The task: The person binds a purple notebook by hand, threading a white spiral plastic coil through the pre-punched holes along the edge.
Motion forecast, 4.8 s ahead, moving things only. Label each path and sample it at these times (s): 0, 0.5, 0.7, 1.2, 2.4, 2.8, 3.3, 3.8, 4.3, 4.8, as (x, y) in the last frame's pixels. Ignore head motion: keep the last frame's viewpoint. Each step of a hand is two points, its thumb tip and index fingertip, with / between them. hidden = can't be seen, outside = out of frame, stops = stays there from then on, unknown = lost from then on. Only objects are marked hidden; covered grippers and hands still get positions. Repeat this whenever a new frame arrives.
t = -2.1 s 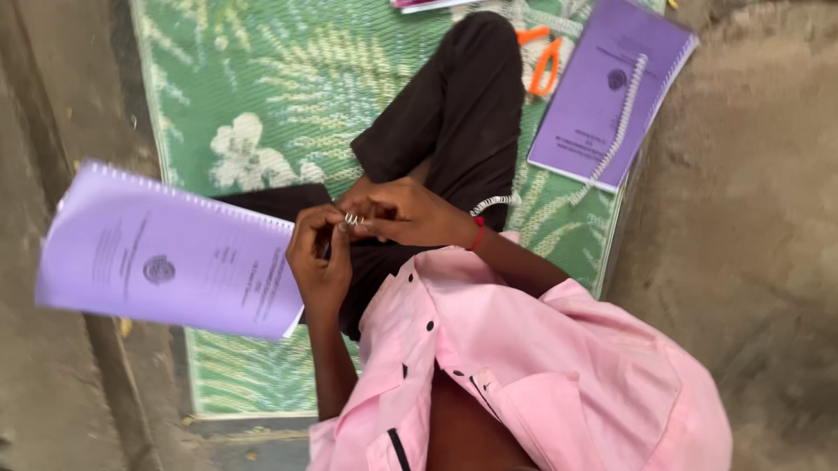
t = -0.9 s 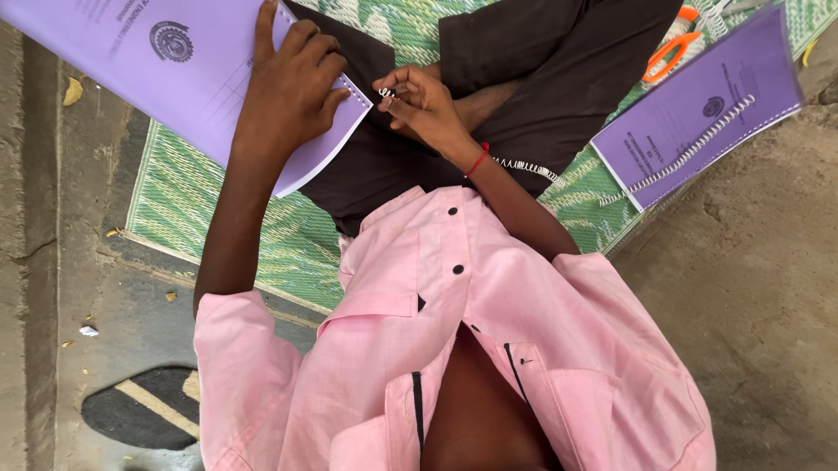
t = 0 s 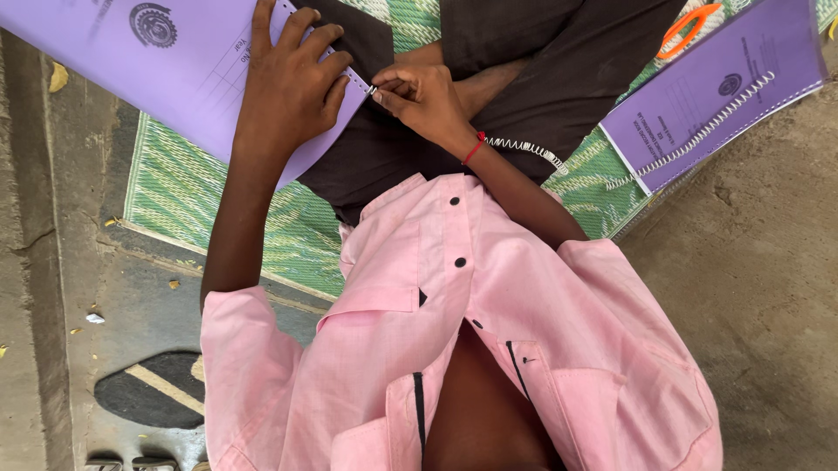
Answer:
purple punched notebook: (173, 42) (178, 43) (178, 47) (185, 52) (196, 53) (197, 54) (203, 57) (203, 55) (218, 61) (219, 66)
white spiral coil: (495, 141) (492, 142) (488, 144) (489, 148) (500, 153) (501, 152) (501, 151) (511, 155) (519, 157) (536, 186)
left hand: (340, 77)/(339, 67) (343, 77)/(342, 63) (366, 91)/(359, 83) (361, 102)/(356, 83) (370, 95)/(360, 83) (372, 98)/(360, 86) (375, 97)/(364, 88) (375, 110)/(370, 94) (389, 91)/(384, 81) (380, 101)/(390, 80)
right hand: (377, 93)/(374, 81) (375, 93)/(376, 89) (376, 93)/(376, 85) (376, 98)/(377, 89) (389, 107)/(388, 96) (387, 108)/(389, 95) (385, 102)/(387, 91) (386, 110)/(382, 96) (399, 92)/(405, 83) (402, 92)/(393, 92)

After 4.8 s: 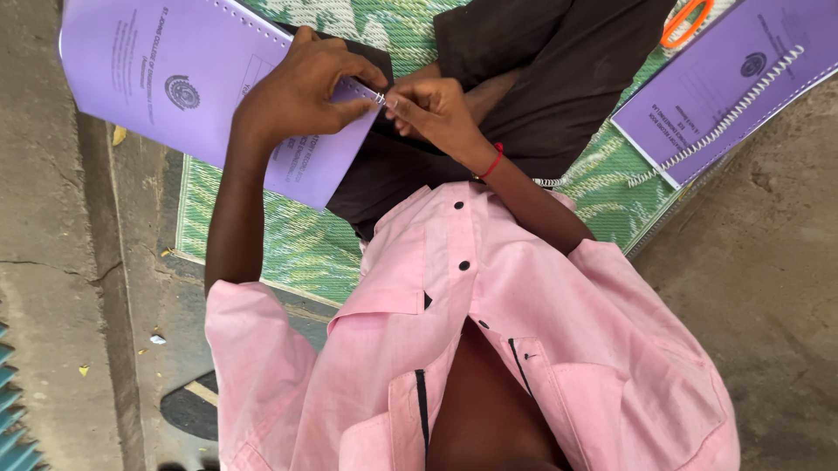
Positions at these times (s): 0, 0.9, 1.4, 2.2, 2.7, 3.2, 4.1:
purple punched notebook: (209, 94) (230, 110) (253, 117) (259, 116) (260, 117) (262, 107) (267, 105)
white spiral coil: (537, 182) (527, 164) (532, 163) (531, 157) (529, 158) (529, 152) (518, 164)
left hand: (367, 112)/(375, 91) (388, 85)/(394, 71) (404, 95)/(418, 72) (410, 99)/(409, 97) (416, 106)/(406, 100) (415, 107)/(414, 102) (417, 116)/(415, 107)
right hand: (392, 101)/(385, 102) (412, 79)/(406, 78) (424, 98)/(420, 98) (430, 101)/(431, 103) (430, 108)/(432, 101) (429, 113)/(430, 110) (422, 123)/(428, 107)

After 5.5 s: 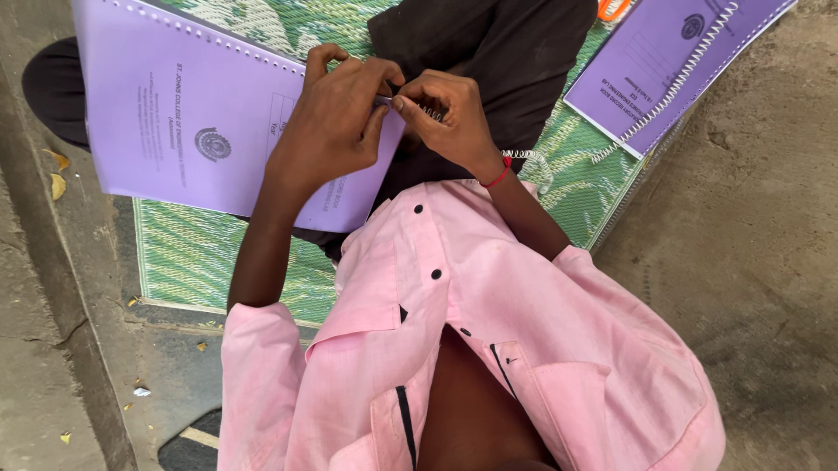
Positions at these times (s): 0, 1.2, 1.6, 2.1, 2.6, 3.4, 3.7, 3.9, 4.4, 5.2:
purple punched notebook: (229, 128) (230, 135) (227, 138) (250, 130) (249, 115) (235, 99) stops
white spiral coil: (508, 153) (396, 112) (409, 113) (463, 147) (466, 112) (543, 99) (541, 95) (534, 95) (513, 82) (430, 46)
left hand: (384, 105)/(395, 78) (382, 115)/(393, 101) (374, 108)/(391, 80) (374, 78)/(388, 54) (367, 35)/(365, 33) outside outside outside outside outside
right hand: (396, 100)/(403, 103) (402, 117)/(403, 115) (396, 120)/(400, 109) (408, 71)/(408, 64) (390, 33)/(383, 14) outside outside outside outside outside

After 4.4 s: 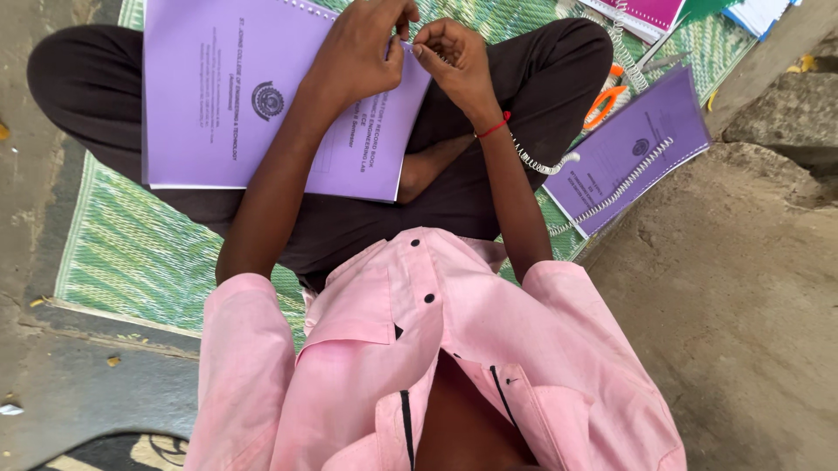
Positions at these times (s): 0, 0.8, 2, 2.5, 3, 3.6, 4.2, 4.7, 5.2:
white spiral coil: (519, 150) (460, 106) (463, 114) (520, 156) (522, 151) (514, 157) (506, 141) (517, 149) (519, 154)
left hand: (396, 40)/(406, 18) (423, 49)/(409, 39) (400, 47)/(408, 29) (402, 55)/(396, 45) (406, 53)/(405, 42) (400, 53)/(410, 41) (409, 50)/(404, 29) (408, 48)/(410, 24) (405, 49)/(405, 40)
right hand: (414, 48)/(417, 43) (425, 47)/(438, 36) (418, 53)/(420, 46) (419, 53)/(428, 47) (426, 57)/(432, 51) (430, 49)/(425, 47) (422, 47)/(422, 44) (428, 51)/(424, 42) (435, 50)/(429, 51)

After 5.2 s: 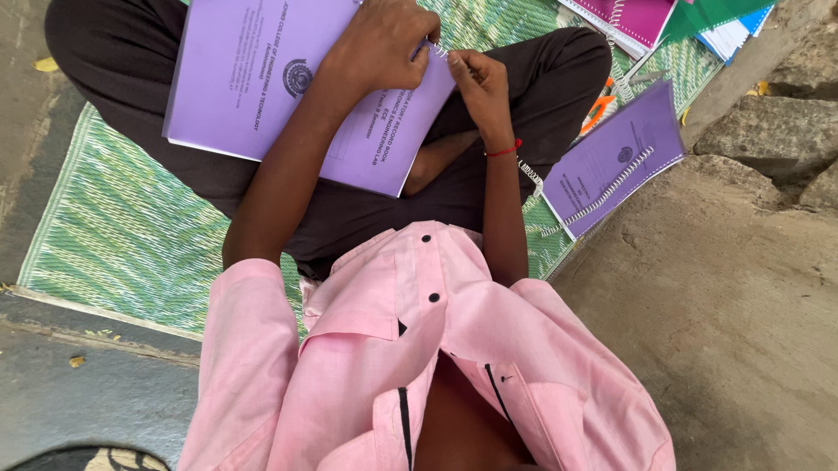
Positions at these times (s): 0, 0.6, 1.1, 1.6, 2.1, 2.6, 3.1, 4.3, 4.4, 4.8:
left hand: (424, 49)/(425, 40) (426, 48)/(427, 40) (432, 52)/(426, 39) (427, 34)/(423, 34) (426, 46)/(430, 39) (426, 43)/(416, 37) (428, 36)/(415, 34) (421, 48)/(421, 37) (423, 49)/(420, 39) (410, 37)/(424, 32)
right hand: (449, 55)/(442, 55) (444, 60)/(443, 53) (460, 46)/(443, 53) (450, 46)/(457, 76) (449, 52)/(443, 57) (440, 49)/(437, 53) (443, 49)/(437, 46) (449, 49)/(439, 46) (442, 44)/(446, 69) (446, 46)/(440, 57)

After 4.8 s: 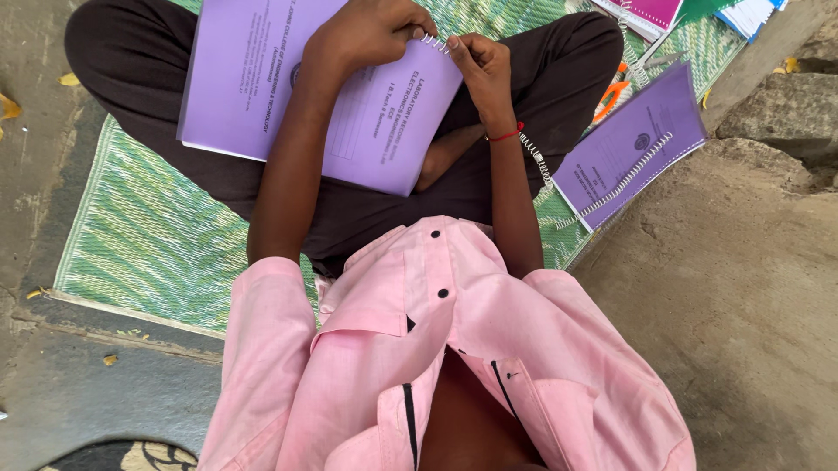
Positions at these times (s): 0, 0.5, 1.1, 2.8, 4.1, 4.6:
left hand: (414, 33)/(429, 27) (423, 31)/(430, 27) (399, 29)/(410, 19) (410, 36)/(422, 7) (419, 37)/(425, 29) (426, 40)/(425, 32)
right hand: (452, 40)/(446, 51) (452, 38)/(449, 61) (447, 41)/(442, 44) (417, 50)/(423, 39) (455, 48)/(443, 43) (454, 53)/(450, 58)

